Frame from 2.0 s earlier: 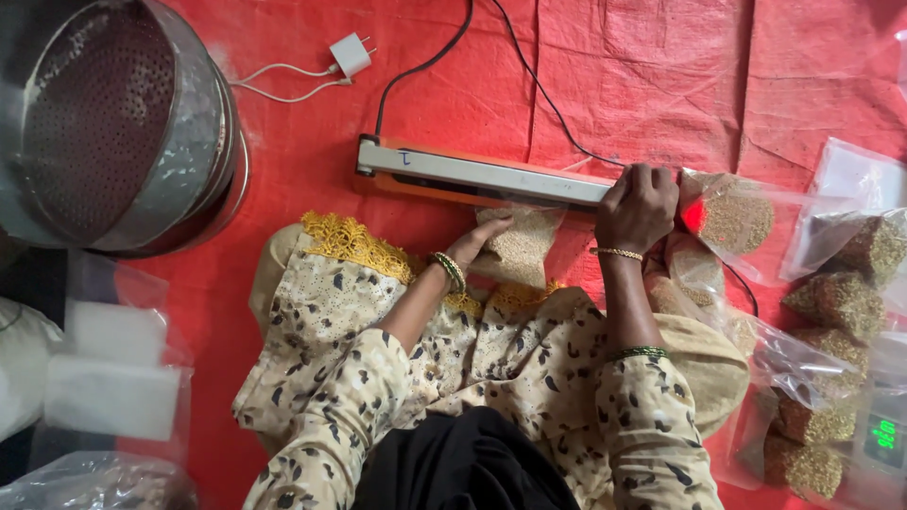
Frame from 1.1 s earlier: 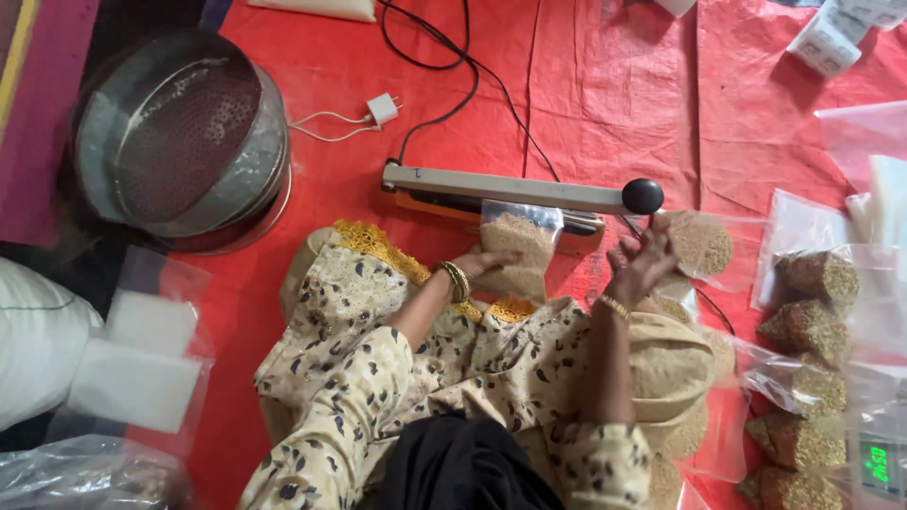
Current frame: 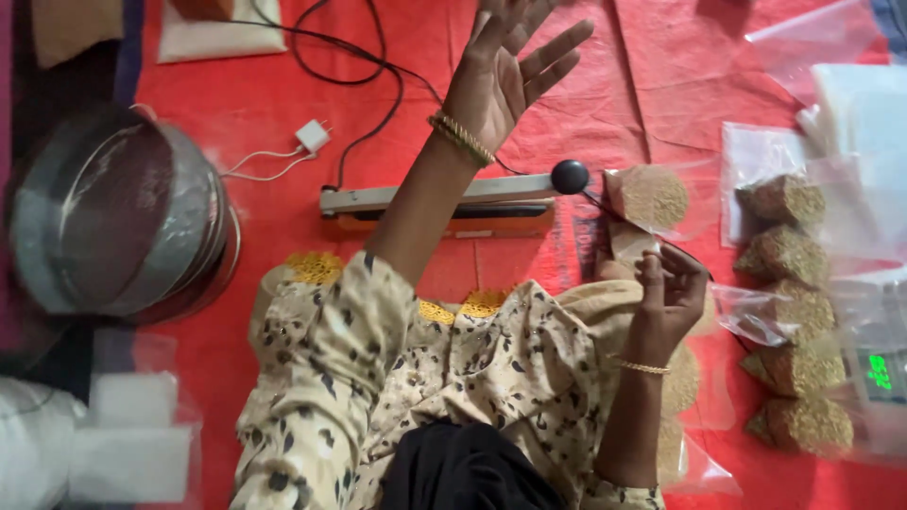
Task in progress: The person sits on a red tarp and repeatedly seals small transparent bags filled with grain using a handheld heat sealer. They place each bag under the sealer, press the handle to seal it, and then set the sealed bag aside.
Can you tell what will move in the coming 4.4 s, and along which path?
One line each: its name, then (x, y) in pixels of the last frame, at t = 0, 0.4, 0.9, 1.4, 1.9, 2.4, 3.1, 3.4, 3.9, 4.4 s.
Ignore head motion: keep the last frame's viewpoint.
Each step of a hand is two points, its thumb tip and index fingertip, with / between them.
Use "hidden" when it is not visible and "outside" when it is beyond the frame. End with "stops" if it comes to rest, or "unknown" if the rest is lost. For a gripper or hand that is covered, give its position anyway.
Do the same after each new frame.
clear bag of grain: (652, 198) (652, 198) (733, 196) (463, 272) (455, 275) (440, 277) (469, 265) (466, 263) (458, 270) (435, 272)
left hand: (502, 28)/outside (454, 242)/(452, 224) (382, 303)/(379, 291) (389, 306)/(389, 290) (415, 286)/(407, 273) (388, 258)/(389, 253) (400, 247)/(400, 243) (391, 252)/(388, 255) (395, 248)/(387, 250) (380, 237)/(380, 246)
right hand: (653, 255)/(667, 248) (705, 226)/(704, 214) (804, 170)/(792, 175) (507, 268)/(501, 275) (470, 279)/(475, 258) (497, 267)/(494, 271) (492, 246)/(491, 249) (489, 240)/(489, 244) (482, 243)/(481, 254) (477, 234)/(470, 253)

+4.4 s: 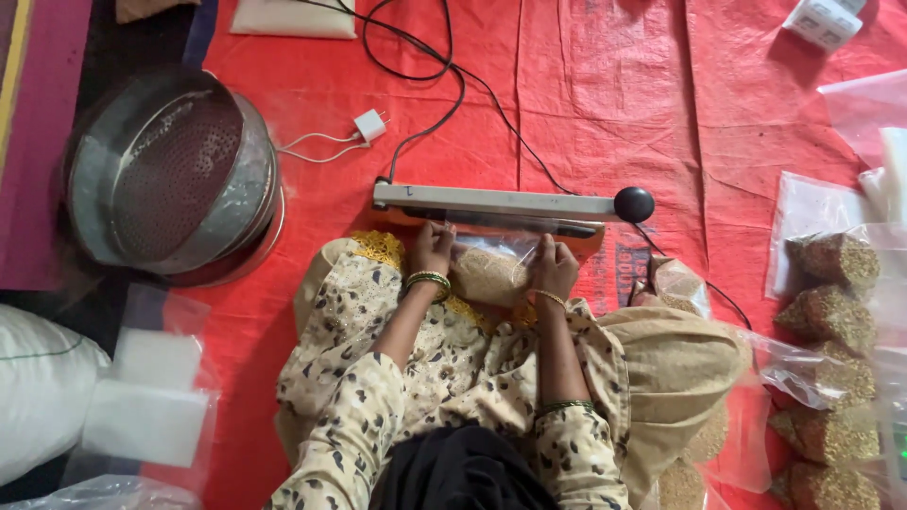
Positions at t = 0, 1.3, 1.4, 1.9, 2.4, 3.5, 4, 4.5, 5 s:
heat sealer with gray lever and black knob: (503, 205) (491, 190) (489, 189) (493, 192) (497, 201) (503, 203) (491, 207) (504, 214) (504, 214)
clear bag of grain: (490, 269) (497, 251) (498, 251) (501, 253) (504, 256) (498, 268) (499, 267) (496, 270) (488, 285)
left hand: (452, 226)/(450, 236) (456, 211)/(458, 219) (456, 210)/(457, 219) (461, 212)/(456, 213) (505, 269)/(505, 243) (490, 260)/(457, 222) (481, 252)/(444, 228) (463, 222)/(450, 232) (416, 259)/(404, 251)
right hand: (549, 236)/(539, 253) (590, 179)/(595, 172) (591, 178)/(595, 173) (598, 181)/(601, 185) (610, 181)/(610, 178) (587, 221)/(615, 217) (588, 185)/(593, 188) (654, 222)/(645, 212) (534, 272)/(533, 273)

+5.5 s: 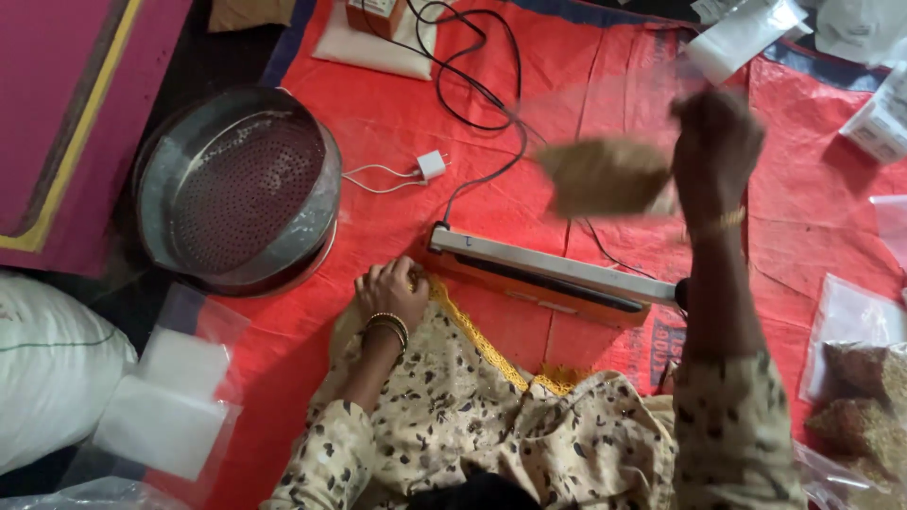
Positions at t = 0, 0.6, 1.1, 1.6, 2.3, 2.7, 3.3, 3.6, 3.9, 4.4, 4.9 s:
small clear bag of grain: (715, 354) (715, 354) (736, 355) (710, 341) (542, 314) (537, 315) (530, 311) (530, 313) stops
left hand: (420, 277)/(413, 270) (425, 268)/(421, 266) (431, 275)/(426, 270) (424, 265)/(422, 261) (534, 309)/(529, 288) (521, 290)/(515, 288) (507, 279)/(499, 287) (520, 285)/(515, 285) (520, 288)/(512, 303) (517, 276)/(508, 294) (524, 280)/(512, 282)
right hand: (690, 103)/(685, 116) (760, 334)/(787, 310) (767, 372)/(767, 369) (787, 341)/(778, 341) (577, 335)/(584, 312) (584, 306)/(580, 309) (568, 300)/(563, 307) (571, 293)/(563, 304) (572, 290)/(564, 305) (691, 268)/(701, 265) (643, 226)/(657, 242)

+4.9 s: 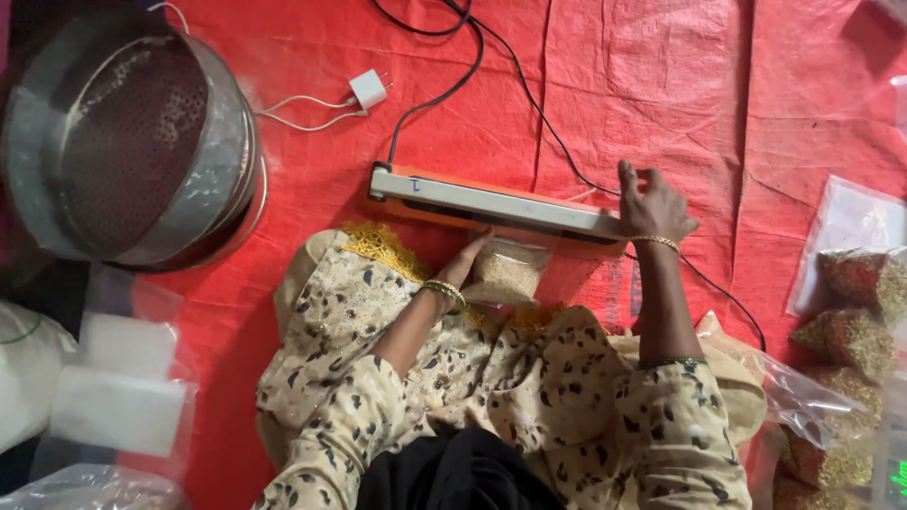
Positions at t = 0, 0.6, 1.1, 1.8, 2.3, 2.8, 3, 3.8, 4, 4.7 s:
heat sealer with gray lever and black knob: (510, 207) (513, 198) (516, 212) (536, 219) stops
small clear bag of grain: (507, 269) (511, 261) (511, 270) (508, 340) (532, 305) hidden hidden hidden hidden hidden
clear bag of grain: (758, 371) (758, 371) (758, 371) (758, 371) (758, 371) (758, 371) (758, 371) outside (804, 360) (520, 292)
left hand: (493, 233)/(484, 231) (503, 240)/(501, 237) (514, 265)/(504, 266) (507, 382)/(507, 309) (515, 316)/(525, 290) (571, 184)/(591, 155) (491, 245)/(485, 236) (479, 298)/(474, 286) (484, 308)/(479, 296) (505, 297)/(483, 273)
right hand: (624, 162)/(641, 177) (635, 150)/(645, 177) (652, 179)/(645, 195) (540, 303)/(542, 297) (630, 323)/(645, 300) (879, 449)/outside (786, 433)/(824, 422) outside outside (550, 318)/(591, 302)

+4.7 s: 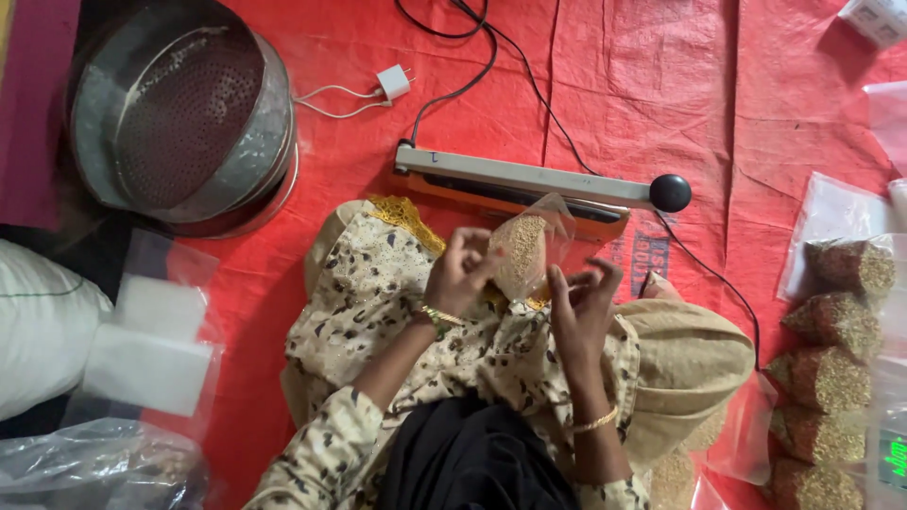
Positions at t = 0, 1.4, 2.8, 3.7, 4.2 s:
left hand: (508, 252)/(488, 236) (515, 240)/(515, 236) (483, 204)/(475, 212) (483, 203)/(479, 209) (483, 199)/(479, 204)
right hand: (548, 270)/(586, 259) (561, 258)/(560, 259) (579, 229)/(575, 236) (628, 186)/(633, 183) (633, 180)/(631, 175)

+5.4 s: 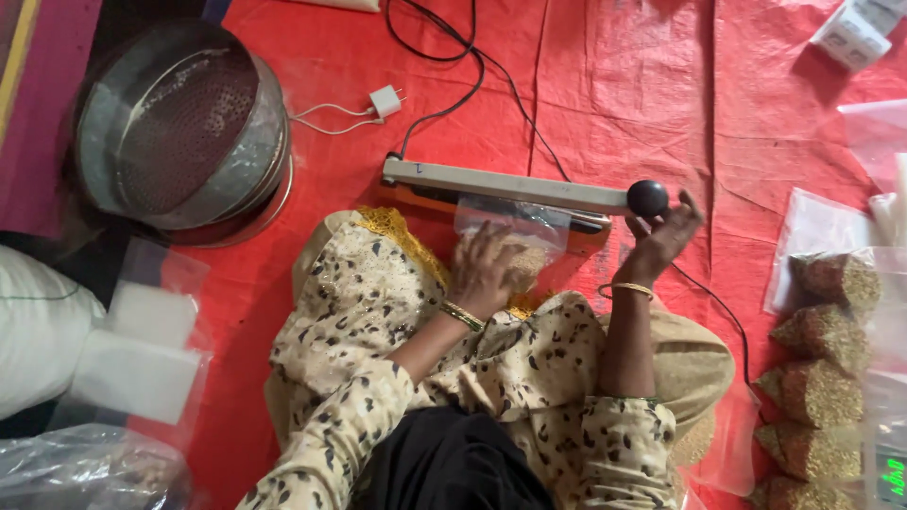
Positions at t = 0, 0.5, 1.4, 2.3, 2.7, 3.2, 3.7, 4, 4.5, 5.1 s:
clear bag of grain: (510, 252) (509, 256) (508, 247) (506, 257) (497, 269) (606, 46) hidden hidden hidden hidden
clear bag of grain: (696, 439) (696, 439) (696, 439) (696, 439) (696, 439) (696, 439) (696, 439) (696, 439) (705, 425) (727, 426)
left hand: (520, 274)/(518, 246) (518, 280)/(531, 244) (498, 269)/(470, 216) (468, 205)/(460, 214) (410, 224)/(395, 206) (395, 215)/(385, 214) (398, 221)/(393, 218) (408, 232)/(371, 222) (407, 235)/(382, 219) (424, 239)/(399, 225)
right hand: (666, 211)/(665, 202) (532, 222)/(541, 216) (604, 183)/(607, 190) (584, 251)/(580, 254) (544, 261)/(548, 262) (698, 1)/(699, 16) (799, 332)/(806, 368) outside/(823, 508) (737, 488)/(752, 484) (819, 474)/(807, 489)

